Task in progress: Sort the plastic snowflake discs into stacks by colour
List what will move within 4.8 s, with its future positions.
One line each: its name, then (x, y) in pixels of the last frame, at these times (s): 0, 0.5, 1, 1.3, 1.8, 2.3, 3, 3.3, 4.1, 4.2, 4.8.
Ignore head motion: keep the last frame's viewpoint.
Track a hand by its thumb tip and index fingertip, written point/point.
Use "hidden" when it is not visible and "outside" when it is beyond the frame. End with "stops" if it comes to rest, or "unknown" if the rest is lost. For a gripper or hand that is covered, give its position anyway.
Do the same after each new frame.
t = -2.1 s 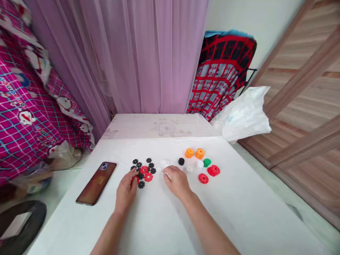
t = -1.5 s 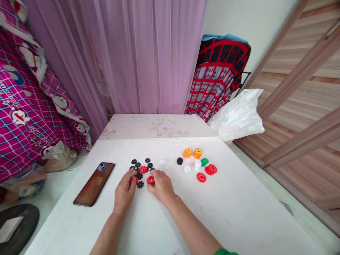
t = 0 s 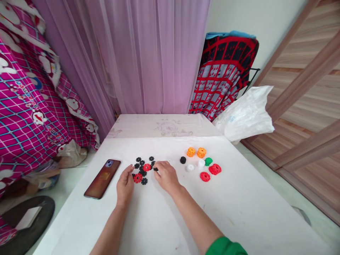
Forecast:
red snowflake disc: (147, 167) (146, 168) (206, 173) (205, 174) (205, 176) (205, 176) hidden hidden hidden hidden hidden
red snowflake disc: (138, 178) (138, 178) (138, 178) (138, 178) (138, 178) (138, 178) (204, 175) stops
bunch of white snowflake discs: (169, 162) (169, 162) (169, 162) (169, 162) (169, 162) (169, 162) (169, 162) (169, 162) (169, 162) (167, 163) (164, 171)
right hand: (157, 171)/(153, 169) (147, 171)/(146, 166) (206, 176)/(208, 172) (206, 176)/(207, 171) (183, 176)/(180, 177) (140, 182)/(139, 177) (201, 177)/(203, 172) (207, 177)/(209, 171) (173, 172)/(170, 166) (169, 168)/(168, 159) (164, 175)/(161, 170)

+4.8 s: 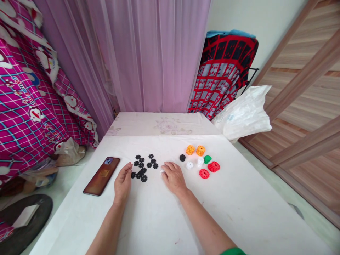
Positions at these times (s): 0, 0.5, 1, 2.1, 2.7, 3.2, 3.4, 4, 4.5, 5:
black snowflake disc: (154, 161) (154, 161) (154, 161) (185, 154) (183, 157) (182, 157) (182, 157) (182, 158) hidden hidden
black snowflake disc: (155, 166) (155, 166) (155, 166) (155, 166) (155, 166) (155, 166) (155, 166) (161, 165) (182, 155) (183, 157)
black snowflake disc: (149, 165) (151, 164) (158, 162) stops
bunch of white snowflake discs: (163, 169) (162, 172) (164, 175) stops
left hand: (131, 170)/(131, 166) (149, 162)/(145, 156) (135, 156)/(139, 154) (134, 160)/(136, 157) (135, 161)/(137, 158) stops
right hand: (163, 173)/(160, 167) (164, 173)/(162, 166) (171, 172)/(166, 170) (187, 156)/(186, 150) (187, 159)/(181, 154) (185, 159)/(179, 158) (186, 159)/(180, 157) (163, 168)/(161, 165) (184, 157)/(183, 152) (186, 158)/(185, 153)

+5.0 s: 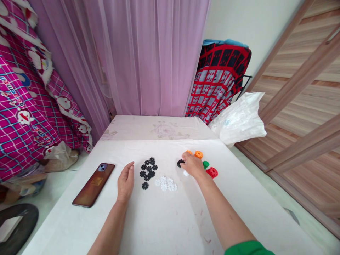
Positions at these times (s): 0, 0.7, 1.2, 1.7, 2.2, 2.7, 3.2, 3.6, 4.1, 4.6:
black snowflake disc: (152, 174) (152, 174) (152, 174) (161, 173) (166, 179) stops
black snowflake disc: (145, 186) (145, 186) (145, 186) (146, 186) (143, 182) (143, 180) (142, 176) stops
left hand: (132, 167)/(134, 164) (131, 167)/(133, 164) (131, 167)/(133, 163) (144, 173)/(141, 165) (150, 179)/(143, 165) (140, 176)/(141, 169) (139, 187)/(143, 181) (142, 187)/(145, 177) (145, 184)/(147, 174) (146, 184)/(149, 175)
right hand: (183, 163)/(182, 158) (158, 176)/(155, 172) (153, 177)/(152, 170) (162, 177)/(161, 169) (166, 183)/(168, 177) stops

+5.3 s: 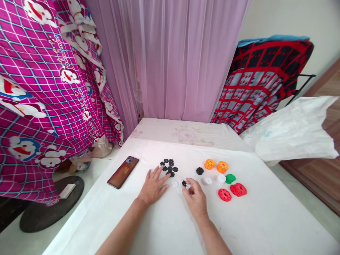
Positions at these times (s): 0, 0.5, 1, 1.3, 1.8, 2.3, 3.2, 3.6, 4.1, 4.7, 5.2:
black snowflake disc: (184, 183) (184, 183) (204, 168) (201, 170) (199, 170) (200, 170) hidden hidden hidden hidden hidden
black snowflake disc: (172, 174) (172, 174) (172, 174) (172, 174) (172, 174) (172, 173) (201, 169) (200, 170) (200, 170) hidden hidden
black snowflake disc: (175, 169) (175, 169) (175, 169) (175, 169) (175, 169) (175, 169) (175, 169) (175, 169) (175, 168) (201, 168) (200, 169)
left hand: (166, 185)/(169, 175) (165, 182)/(166, 174) (164, 181)/(165, 173) (164, 181)/(166, 174) (164, 181)/(165, 173) (155, 176)/(157, 170) stops
right hand: (185, 187)/(186, 181) (184, 186)/(186, 180) (204, 169)/(207, 160) (204, 171)/(203, 162) (204, 169)/(202, 160) (174, 175)/(173, 173) (203, 170)/(203, 165) (204, 167)/(202, 164) (176, 170)/(175, 167) (205, 170)/(203, 165) (202, 173)/(198, 166)

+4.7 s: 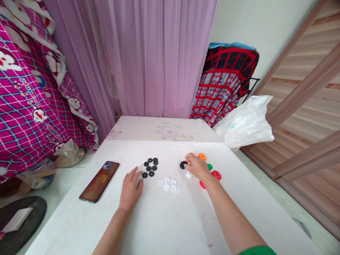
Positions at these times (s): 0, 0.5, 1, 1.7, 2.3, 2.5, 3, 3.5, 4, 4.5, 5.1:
black snowflake disc: (151, 174) (151, 174) (151, 174) (159, 171) (183, 164) (182, 165) (183, 165) (183, 165) (183, 165) hidden hidden
black snowflake disc: (144, 175) (144, 175) (144, 175) (144, 175) (144, 175) (144, 175) (144, 175) (145, 175) (156, 174) (183, 163) hidden
right hand: (187, 164)/(186, 160) (185, 167)/(181, 161) (174, 166)/(172, 163) (160, 173)/(160, 166) (185, 164)/(185, 158) (187, 163)/(184, 160) (148, 179)/(148, 176) (144, 179)/(146, 172) (156, 177)/(156, 168) (186, 164)/(185, 157) (173, 165)/(171, 164)

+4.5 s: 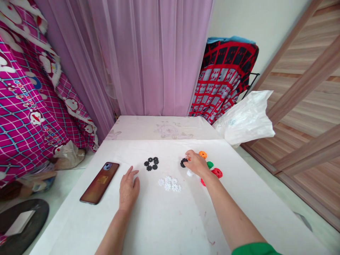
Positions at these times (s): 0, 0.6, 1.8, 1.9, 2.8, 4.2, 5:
black snowflake disc: (155, 166) (155, 166) (185, 161) (184, 162) (184, 163) hidden hidden
black snowflake disc: hidden hidden (157, 162) (157, 162) (157, 162) (184, 159) (184, 161)
right hand: (187, 163)/(185, 156) (174, 164)/(172, 163) (187, 163)/(187, 158) (186, 163)/(186, 158) (157, 184)/(153, 176) (185, 162)/(185, 158) (177, 161)/(174, 160)

